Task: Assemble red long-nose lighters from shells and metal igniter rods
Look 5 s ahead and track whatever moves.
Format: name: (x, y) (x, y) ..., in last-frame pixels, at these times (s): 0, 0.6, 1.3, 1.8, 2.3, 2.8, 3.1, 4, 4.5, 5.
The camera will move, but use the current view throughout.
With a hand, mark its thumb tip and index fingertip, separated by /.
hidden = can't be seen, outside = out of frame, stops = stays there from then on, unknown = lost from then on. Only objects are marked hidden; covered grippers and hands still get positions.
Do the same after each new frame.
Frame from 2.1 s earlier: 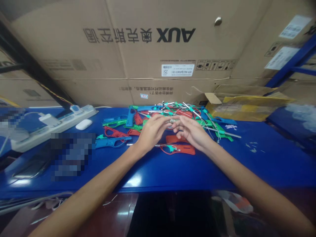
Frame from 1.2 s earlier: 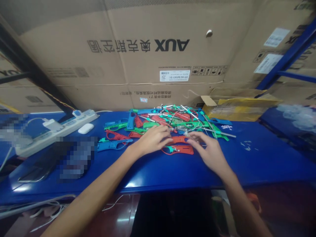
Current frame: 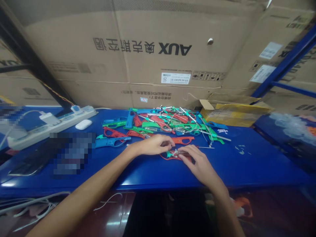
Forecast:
left hand: (172, 148)/(173, 150) (175, 149)/(175, 152) (175, 149)/(174, 152) (175, 150)/(175, 153) (175, 150)/(175, 152) (175, 152)/(174, 153) (175, 151)/(174, 152) (176, 155)/(174, 154) stops

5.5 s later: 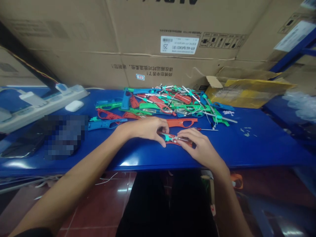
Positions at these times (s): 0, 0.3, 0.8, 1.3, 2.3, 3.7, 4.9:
red lighter cover shell: (181, 122) (181, 122) (181, 122) (181, 122) (181, 122) (181, 122) (174, 123)
left hand: (168, 146)/(167, 136) (169, 146)/(166, 136) (169, 146)/(166, 135) (168, 134)/(168, 135) (168, 135)/(169, 134) (158, 141)/(158, 138) (156, 139)/(158, 134)
right hand: (179, 141)/(176, 140) (180, 140)/(176, 137) (181, 140)/(173, 135) (184, 138)/(174, 136) (181, 138)/(175, 136) (173, 144)/(167, 139) (175, 126)/(171, 120)

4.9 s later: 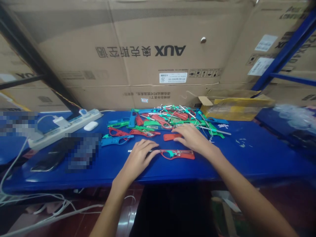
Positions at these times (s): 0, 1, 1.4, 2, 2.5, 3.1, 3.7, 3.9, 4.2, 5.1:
red lighter cover shell: (174, 137) (182, 146) (176, 150) (176, 152) stops
left hand: (159, 152)/(160, 147) (160, 153)/(162, 147) (152, 146)/(155, 141) (156, 150)/(161, 147) (157, 151)/(160, 149) (156, 151)/(159, 148) (157, 151)/(160, 149) (156, 150)/(160, 149) (153, 151)/(157, 151) (144, 171)/(137, 162)
right hand: (175, 140)/(171, 135) (191, 151)/(196, 142) (184, 153)/(187, 146) (184, 152)/(184, 147) (181, 154)/(179, 149) (180, 153)/(177, 149) (180, 153)/(178, 150) (180, 154)/(177, 150) (180, 152)/(176, 148) (185, 162)/(178, 152)

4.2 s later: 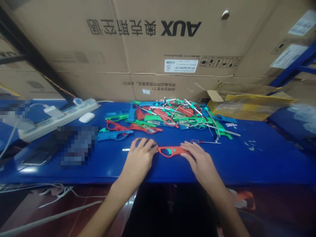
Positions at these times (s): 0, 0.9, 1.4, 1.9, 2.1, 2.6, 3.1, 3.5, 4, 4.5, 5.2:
red long-nose lighter body with metal rod: (172, 152) (173, 154) (174, 167) (170, 162) (170, 162) (171, 167) (177, 160) (172, 155) (167, 151) (166, 149) (168, 145)
red lighter cover shell: (177, 151) (178, 155) (180, 171) (176, 170) (175, 171) (184, 185) (175, 163) (171, 157) (166, 157) (164, 154) (166, 148)
left hand: (154, 149)/(158, 149) (143, 179)/(135, 172) (164, 156)/(170, 154) (159, 145)/(171, 145) (161, 155)/(180, 157) (180, 163)/(194, 184) (184, 170)/(177, 182) (176, 162)/(170, 169) (173, 157)/(174, 159) (174, 153)/(166, 164) (174, 146)/(174, 154)
right hand: (183, 152)/(179, 147) (190, 166)/(183, 155) (181, 179)/(176, 166) (183, 183)/(173, 177) (182, 182)/(174, 181) (183, 195)/(176, 172) (205, 168)/(192, 150) (179, 144)/(179, 140) (191, 114)/(188, 119) (176, 129)/(170, 135) (203, 136)/(201, 126)

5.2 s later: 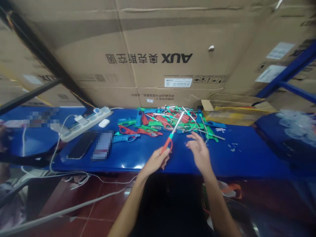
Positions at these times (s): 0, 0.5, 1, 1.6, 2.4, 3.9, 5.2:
red long-nose lighter body with metal rod: (166, 147) (164, 148) (163, 145) (157, 146) (159, 147) (157, 148) (172, 155)
red lighter cover shell: (164, 149) (164, 152) (164, 150) (158, 150) (160, 151) (161, 150) (176, 154)
left hand: (170, 148)/(171, 153) (159, 139)/(172, 145) (164, 142)/(168, 141) (156, 140)/(161, 139) (157, 141)/(163, 144) (156, 143)/(159, 138) (177, 160)/(179, 149)
right hand: (191, 141)/(191, 133) (242, 148)/(241, 150) (234, 146)/(233, 147) (165, 157)/(164, 159) (164, 156)/(163, 158) (163, 154)/(160, 149) (180, 152)/(174, 149)

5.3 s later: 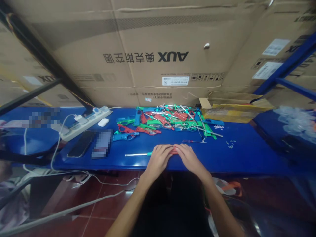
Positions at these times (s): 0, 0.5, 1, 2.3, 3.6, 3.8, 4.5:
small red-handled screwdriver: (191, 141) (186, 142) (185, 144) (183, 142) (181, 134) (180, 131) (179, 135)
right hand: (176, 149)/(172, 146) (185, 143)/(182, 141) (196, 139)/(198, 134) (189, 140)/(190, 134) (182, 138)/(180, 131) stops

